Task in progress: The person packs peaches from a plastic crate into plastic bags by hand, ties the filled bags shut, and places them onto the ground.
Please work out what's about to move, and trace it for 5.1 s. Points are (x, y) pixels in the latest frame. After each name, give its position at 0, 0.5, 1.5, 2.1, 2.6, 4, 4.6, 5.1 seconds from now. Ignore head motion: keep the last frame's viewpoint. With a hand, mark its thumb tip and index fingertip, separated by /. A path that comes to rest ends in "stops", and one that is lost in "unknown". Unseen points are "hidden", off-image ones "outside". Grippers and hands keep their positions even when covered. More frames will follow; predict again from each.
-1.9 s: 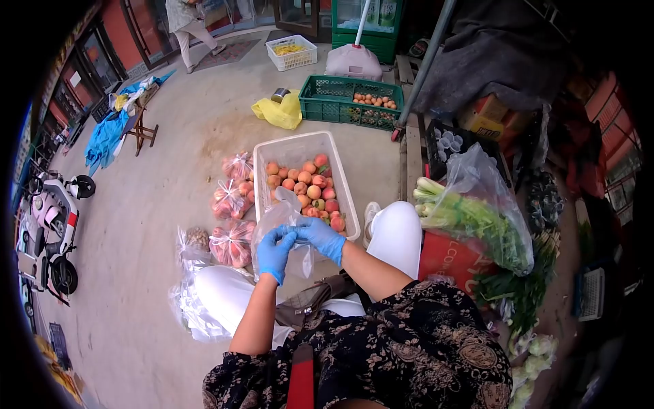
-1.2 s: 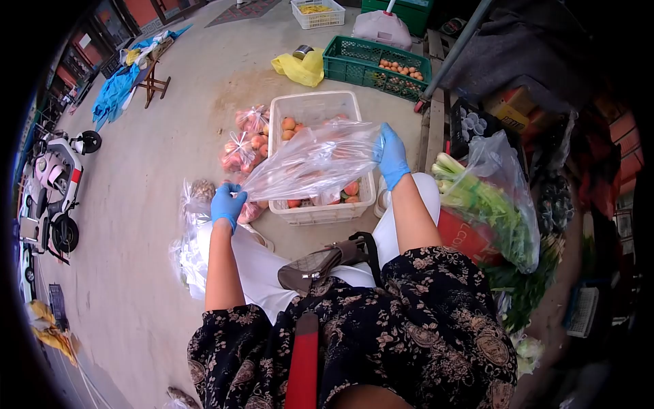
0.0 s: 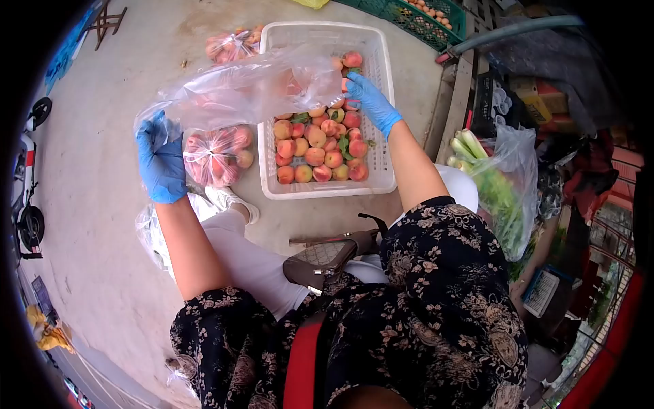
clear plastic bag: (250, 90) (213, 83) (205, 109) (183, 126) (198, 132) (196, 122) (198, 140) (210, 129)
orange peach: hidden hidden (239, 116) (191, 136) hidden hidden hidden hidden
orange peach: hidden hidden (177, 110) (163, 147) hidden hidden hidden hidden
pair of yellow-orange peaches: hidden hidden hidden hidden (271, 55) (296, 75) (220, 159) hidden
orange peach: hidden hidden hidden hidden hidden hidden (273, 72) (312, 85)
left hand: (143, 134)/(150, 125) (152, 135)/(156, 126) (180, 117)/(186, 114) (152, 147)/(158, 138) (143, 146)/(148, 135) (163, 125)/(171, 116) (171, 135)/(183, 124) (173, 122)/(182, 113)
right hand: (346, 87)/(344, 81) (319, 128)/(334, 108) (242, 116)/(235, 115) (187, 143)/(188, 134) (266, 72)/(264, 70) (291, 62)/(289, 70) (216, 142)/(217, 146) (312, 85)/(329, 84)

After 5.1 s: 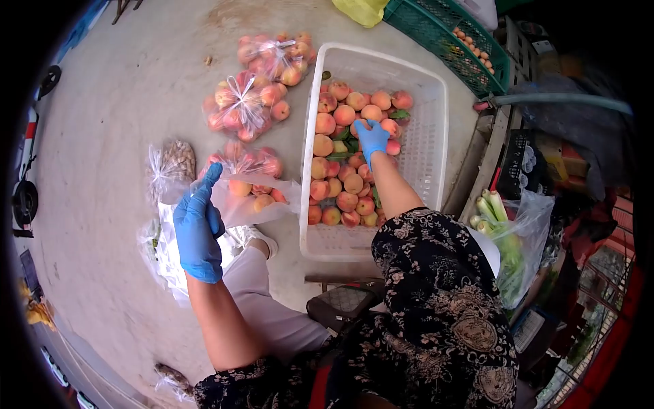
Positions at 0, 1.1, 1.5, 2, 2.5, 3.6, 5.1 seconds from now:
clear plastic bag: (255, 199) (227, 222) (234, 216) (250, 189) (242, 207) (258, 177) (254, 183)
orange peach: (361, 128) (219, 203) hidden hidden hidden hidden hidden
pair of yellow and pink peaches: hidden hidden hidden (325, 132) (338, 170) hidden hidden
left hand: (205, 184)/(216, 169) (188, 198)/(204, 185) (172, 193)/(190, 185) (187, 172)/(202, 166) (183, 184)/(206, 180) (187, 168)/(207, 160) (198, 174)/(214, 166)
right hand: (356, 122)/(373, 121) (230, 186)/(228, 178) (315, 145)/(307, 139) (332, 153)/(316, 130) (361, 175)/(334, 157) (368, 112)/(392, 112) (341, 112)/(355, 103)

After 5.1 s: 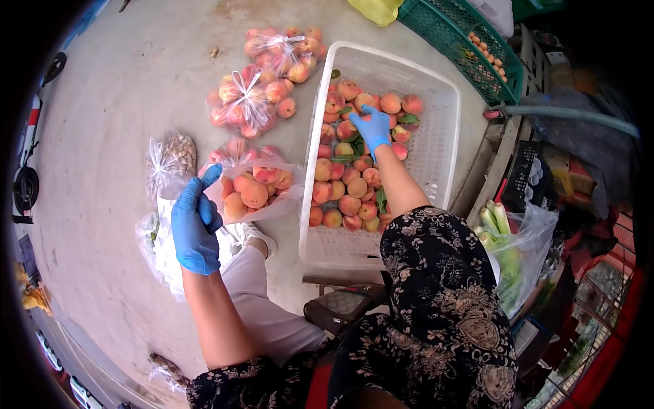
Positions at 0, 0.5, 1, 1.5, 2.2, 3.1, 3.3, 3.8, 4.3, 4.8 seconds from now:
clear plastic bag: (255, 191) (266, 163) (261, 177) (259, 193) (272, 163) (258, 198) (266, 187) (275, 160) (266, 175) (257, 175)
pink peach: (345, 130) (343, 105) (361, 102) (235, 185) hidden hidden hidden hidden hidden hidden
red-orange peach: (390, 103) (390, 103) (390, 103) (390, 103) (390, 100) (255, 194) hidden hidden hidden hidden
pair of reddish peaches: hidden hidden hidden hidden hidden hidden (349, 90) (349, 90) (349, 107) (336, 104)
left hand: (197, 180)/(214, 172) (209, 159)/(225, 151) (211, 167)/(228, 162) (208, 172)/(228, 167) (214, 157)/(232, 154) (202, 177)/(225, 174) (203, 176)/(225, 174) (217, 148)/(233, 148) (216, 170)/(231, 169) (215, 175)/(229, 172)
right hand: (349, 115)/(364, 106) (336, 112)/(355, 99) (365, 101)/(360, 100) (245, 186)/(247, 178) (385, 106)/(403, 98) (262, 172)/(260, 169) (366, 125)/(370, 115) (363, 94)/(372, 94) (341, 109)/(356, 103) (324, 107)/(344, 99)

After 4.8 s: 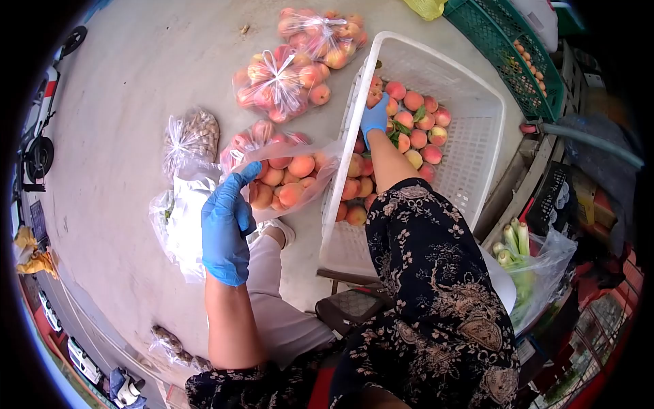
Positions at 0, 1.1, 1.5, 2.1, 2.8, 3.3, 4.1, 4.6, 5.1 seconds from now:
clear plastic bag: (286, 179) (289, 178) (276, 207) (285, 195) (277, 191) (278, 212) (249, 220) outside (445, 321)
pair of reddish peaches: (374, 98) (401, 120) (301, 187) hidden hidden hidden hidden hidden hidden
pair of red-orange peaches: hidden hidden hidden (398, 119) (385, 121) (266, 230) hidden hidden hidden
left hand: (237, 176)/(254, 171) (240, 179)/(256, 169) (234, 188)/(252, 181) (231, 187)/(248, 179) (230, 183)/(247, 174) (240, 198)/(245, 208) (180, 214)/(190, 202) outside/(97, 386) (430, 335)/(448, 315)
right hand: (361, 100)/(383, 94) (391, 125)/(399, 126) (307, 169)/(290, 171) (376, 126)/(380, 124) (371, 128)/(381, 118) (319, 172)/(321, 175) (297, 196)/(302, 191) (420, 377)/(398, 363) (533, 275)/(519, 274)

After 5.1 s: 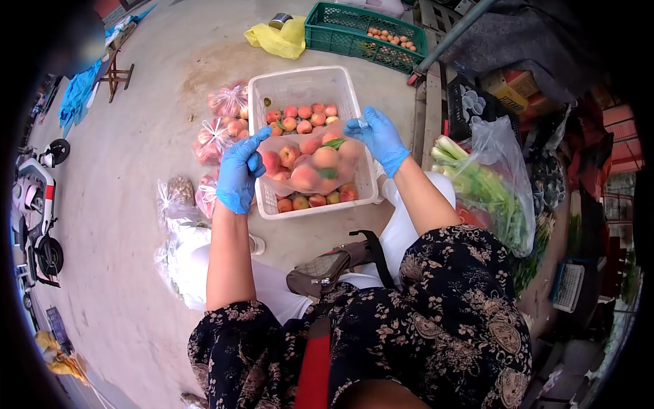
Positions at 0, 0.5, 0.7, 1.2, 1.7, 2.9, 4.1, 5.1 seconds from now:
clear plastic bag: (310, 164) (310, 173) (311, 170) (284, 171) (292, 165) (297, 168) (303, 171) (299, 166)
left hand: (255, 138)/(268, 131) (277, 165)/(283, 162) (276, 171)/(284, 163) (304, 171)/(309, 182) (312, 189)/(312, 192) (264, 179)/(267, 183) (269, 175)/(274, 175) (301, 185)/(304, 166)
right hand: (369, 106)/(361, 115) (347, 141)/(341, 146) (354, 146)/(347, 152) (310, 186)/(303, 192) (298, 195)/(300, 199) (323, 153)/(318, 156) (333, 154)/(335, 157) (299, 177)/(298, 173)

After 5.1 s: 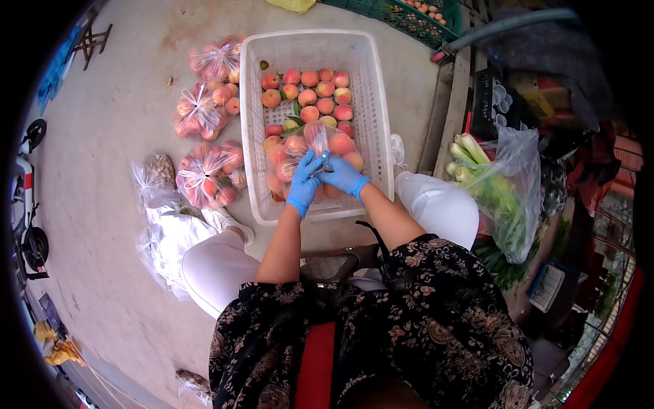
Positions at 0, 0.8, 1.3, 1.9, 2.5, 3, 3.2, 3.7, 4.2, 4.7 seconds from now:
clear plastic bag: (315, 158) (320, 161) (315, 161) (316, 157) (310, 155) (314, 159) (319, 152) (302, 100) (262, 177) (277, 151)
white plastic peach crate: (316, 123) (316, 123) (316, 123) (316, 123) (316, 123) (316, 122) (317, 123) (340, 94) (355, 69) (357, 50)
left hand: (315, 180)/(320, 158) (278, 165)/(277, 176) (294, 173)/(286, 147) (308, 172)/(307, 172) (319, 172)/(321, 165) (283, 156)/(288, 156) (285, 148)/(291, 162) (134, 116)/(158, 183) (203, 169)/(209, 193) (234, 157)/(237, 176)
right hand: (314, 173)/(313, 167) (369, 137)/(377, 150) (336, 141)/(330, 143) (325, 149)/(327, 155) (306, 173)/(311, 170) (347, 213)/(343, 229) (346, 202)/(331, 209) (425, 121)/(416, 126) (347, 111)/(364, 105) (355, 77)/(373, 76)

